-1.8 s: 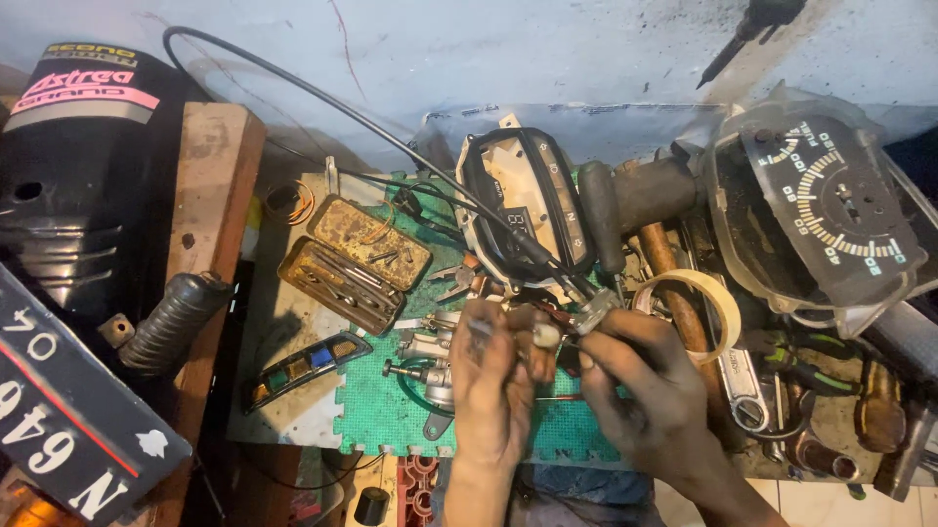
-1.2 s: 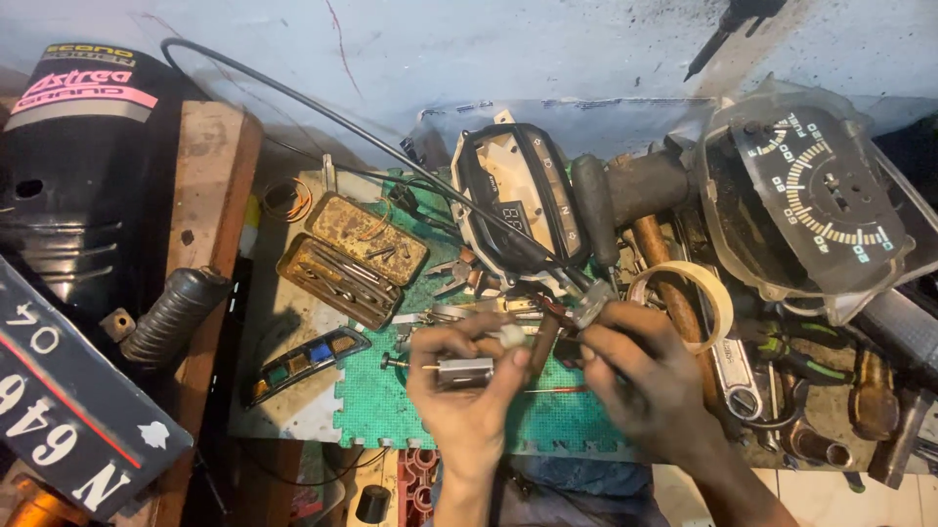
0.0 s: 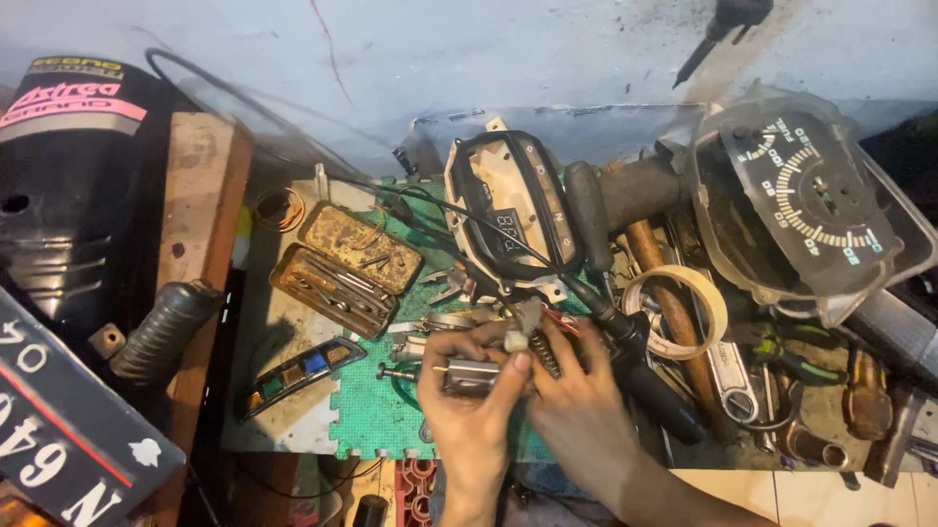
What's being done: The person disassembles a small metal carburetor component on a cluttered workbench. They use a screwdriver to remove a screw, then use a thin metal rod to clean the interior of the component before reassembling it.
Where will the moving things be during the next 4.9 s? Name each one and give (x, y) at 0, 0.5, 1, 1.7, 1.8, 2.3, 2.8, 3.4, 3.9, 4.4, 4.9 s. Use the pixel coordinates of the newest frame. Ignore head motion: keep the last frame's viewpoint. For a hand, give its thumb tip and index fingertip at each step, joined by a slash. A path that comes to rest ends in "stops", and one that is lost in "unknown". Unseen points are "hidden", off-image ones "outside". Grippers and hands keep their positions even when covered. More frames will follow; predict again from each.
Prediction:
silver carburetor throttle slide: (471, 376) (522, 392) (503, 363) (580, 345) (571, 353) (544, 394) (571, 394) (556, 398) (556, 380) (566, 384) (586, 367)
thin metal jet needle: (441, 369) hidden hidden (530, 352) (532, 360) hidden hidden hidden hidden hidden (548, 386)
small white plastic retainer: (516, 341) (557, 349) (597, 384) (609, 363) (610, 360) hidden hidden hidden hidden hidden hidden
black throttle cable with cap and spring: (330, 157) (327, 195) stops
left hand: (521, 359)/(484, 355) (561, 365)/(531, 359) (458, 341)/(510, 340) (479, 367)/(486, 331) (543, 385)/(524, 333) (558, 396)/(548, 345) (578, 409)/(552, 355) (573, 408)/(538, 364) (558, 390)/(542, 362) (574, 412)/(557, 353) (543, 396)/(535, 383)
right hand: (544, 413)/(536, 384) (574, 364)/(564, 328) (576, 392)/(585, 353) (598, 362)/(591, 319) (592, 374)/(588, 325) (590, 415)/(598, 378) (596, 404)/(592, 373) (591, 419)/(598, 391) (569, 432)/(576, 379) (578, 404)/(572, 364) (606, 381)/(607, 360)

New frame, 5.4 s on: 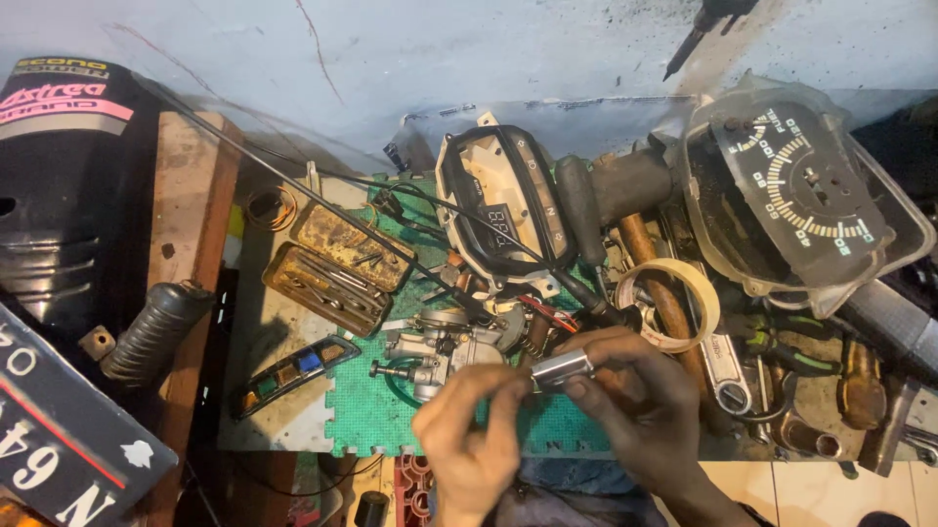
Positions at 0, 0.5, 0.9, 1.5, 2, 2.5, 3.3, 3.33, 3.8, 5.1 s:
silver carburetor throttle slide: (561, 369) (561, 397) (573, 403) (574, 367) (566, 365) (537, 377) (538, 401) (537, 400) (546, 386) (561, 396)
small white plastic retainer: hidden hidden hidden hidden hidden (627, 404) (579, 431) (579, 431) hidden hidden
left hand: (512, 379)/(512, 373) (521, 389)/(528, 378) (530, 396)/(532, 386) (536, 389)/(529, 375) (537, 376)/(536, 344) (514, 373)/(517, 345) (510, 397)/(511, 378) (511, 399)/(512, 380) (518, 387)/(518, 358) (551, 409)/(524, 373)
right hand: (572, 384)/(584, 357) (568, 413)/(566, 367) (574, 415)/(579, 370) (581, 387)/(609, 341) (571, 385)/(569, 342) (600, 423)/(623, 391) (565, 452)/(585, 408) (565, 453)/(585, 408) (566, 411)/(575, 390) (610, 429)/(625, 438)

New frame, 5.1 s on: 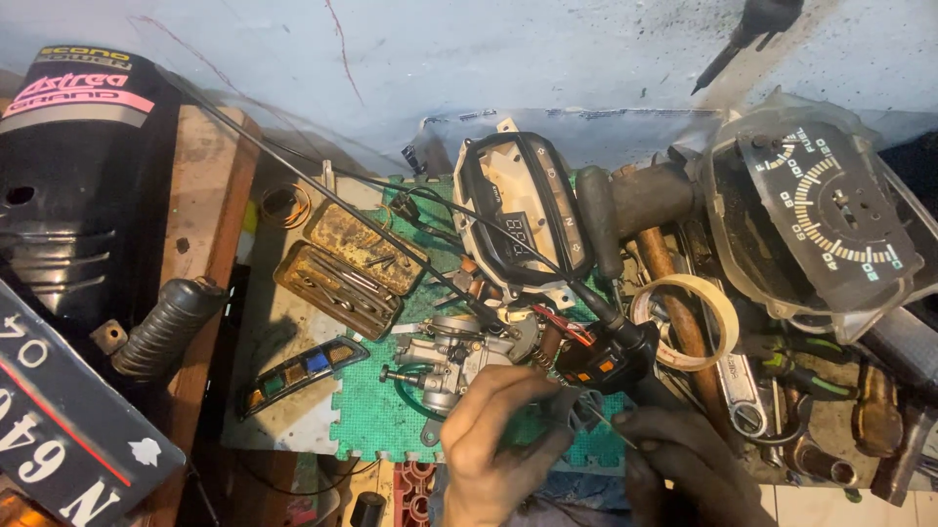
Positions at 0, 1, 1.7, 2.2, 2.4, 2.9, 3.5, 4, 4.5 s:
silver carburetor throttle slide: (579, 410) (571, 423) (559, 429) (554, 440) (557, 439) (489, 359) (497, 365) (554, 392) (547, 399)
thin metal jet needle: (610, 426) hidden (603, 445) (612, 465) (615, 464) (628, 441) (586, 407) (611, 400) hidden
left hand: (567, 421)/(543, 384) (549, 418)/(565, 391) (535, 414)/(552, 392) (558, 427)/(555, 398) (552, 440)/(551, 398) (486, 380)/(503, 353) (512, 381)/(503, 360) (543, 396)/(547, 364) (550, 404)/(546, 365)
right hand: (626, 444)/(643, 455) (607, 431)/(620, 416) (649, 448)/(679, 433) (666, 484)/(673, 457) (674, 480)/(678, 451) (686, 452)/(698, 433) (638, 420)/(663, 408) (644, 403)/(658, 387) (582, 413)/(588, 397)

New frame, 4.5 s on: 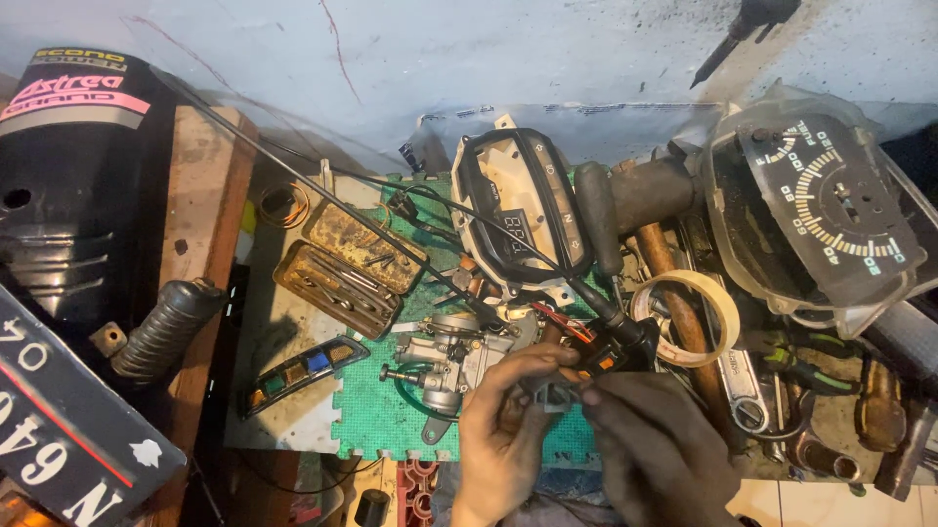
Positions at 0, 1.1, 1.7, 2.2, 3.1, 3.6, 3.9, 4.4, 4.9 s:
silver carburetor throttle slide: (551, 395) (543, 392) (553, 394) (560, 394) (527, 387) (505, 383) (523, 360) (491, 338) (459, 356)
left hand: (554, 400)/(551, 362) (546, 393)/(531, 369) (545, 396)/(537, 373) (545, 395)/(551, 364) (408, 482)/(400, 468) unknown
right hand: (587, 410)/(593, 394) (574, 416)/(593, 372) (553, 430)/(591, 397) (573, 424)/(580, 385) (554, 419)/(564, 397) (526, 408)/(549, 387) (540, 391)/(562, 358) (525, 373)/(529, 340) (472, 379)/(489, 357)

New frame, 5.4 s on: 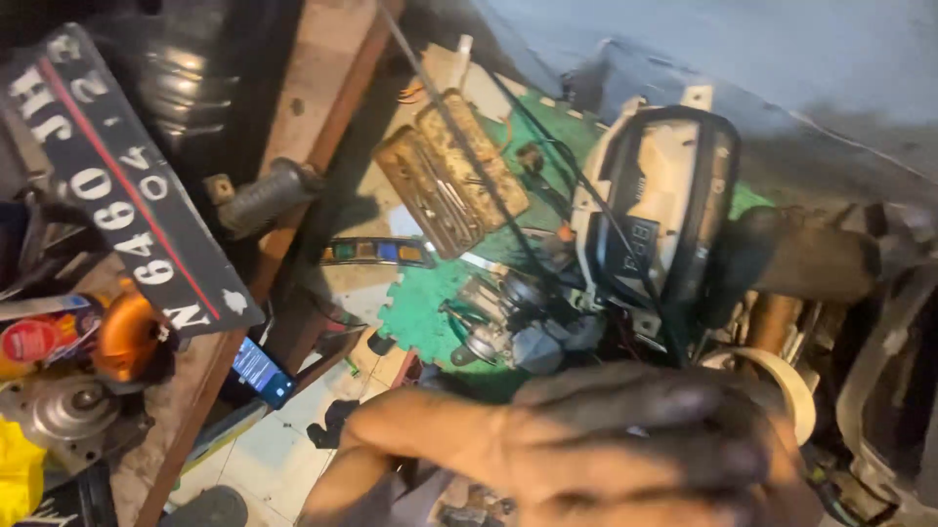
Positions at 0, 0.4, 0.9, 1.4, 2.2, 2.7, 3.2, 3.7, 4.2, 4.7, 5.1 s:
silver carburetor throttle slide: (624, 440) (678, 409) (635, 373) (649, 405) (641, 497) (605, 509) (624, 483) (613, 487) (447, 350) (433, 399) (519, 409)
left hand: outside (677, 440)/(686, 364) (562, 366)/(573, 348) (585, 396)/(604, 382) (605, 470)/(620, 442) (581, 509)/(562, 508) (592, 500)/(600, 462) (593, 507)/(596, 471) (451, 380)/(459, 333) (437, 400)/(450, 382) (531, 425)/(528, 388)
right hand: (643, 437)/(660, 400) (673, 420)/(709, 399) (637, 377)/(666, 366) (680, 423)/(697, 405) (612, 504)/(696, 523) outside/(633, 522) (613, 492)/(655, 476) (619, 499)/(655, 478) (845, 510)/outside (656, 504)/(667, 469) (575, 477)/(573, 451)

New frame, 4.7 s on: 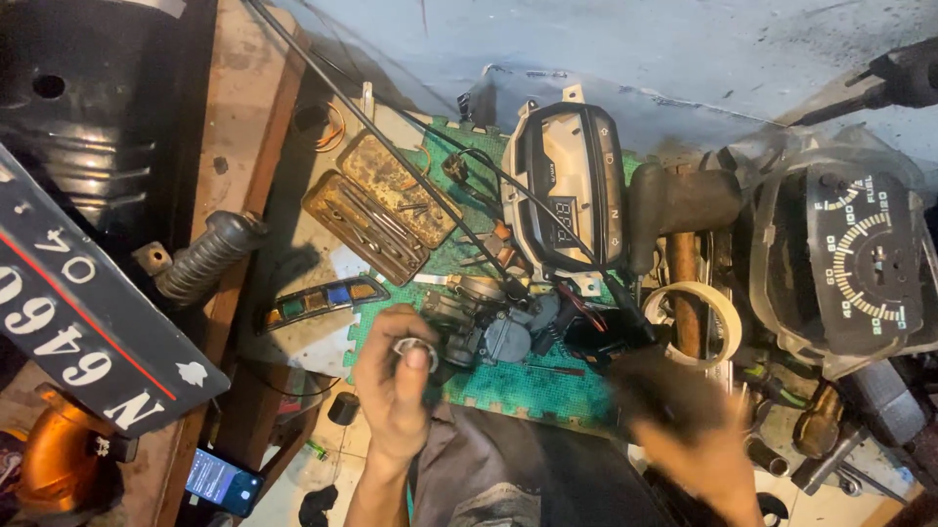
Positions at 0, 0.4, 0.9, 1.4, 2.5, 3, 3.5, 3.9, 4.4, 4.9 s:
silver carburetor throttle slide: (415, 354) (492, 347) (452, 344) (449, 367) (545, 365) (567, 343) (583, 348) (587, 357) (582, 359) (559, 324)
black throttle cable with cap and spring: (381, 139) (381, 139) (377, 160) stops
thin red-handled screwdriver: (557, 370) (557, 370) hidden hidden hidden hidden hidden hidden hidden (657, 338)
left hand: (418, 351)/(427, 340) (505, 361)/(494, 324) (465, 355)/(447, 326) (473, 377)/(465, 341) (577, 370)/(570, 355) (587, 366)/(584, 316) (595, 367)/(600, 331) (594, 364)/(602, 333) (580, 361)/(588, 338) (564, 346)/(574, 288)
right hand: (630, 407)/(628, 371) (561, 419)/(553, 394) (552, 360)/(530, 289) (545, 412)/(538, 365) (575, 391)/(581, 349) (613, 371)/(632, 351) (622, 365)/(635, 344) (619, 379)/(637, 359) (615, 389)/(630, 372) (649, 356)/(655, 336)

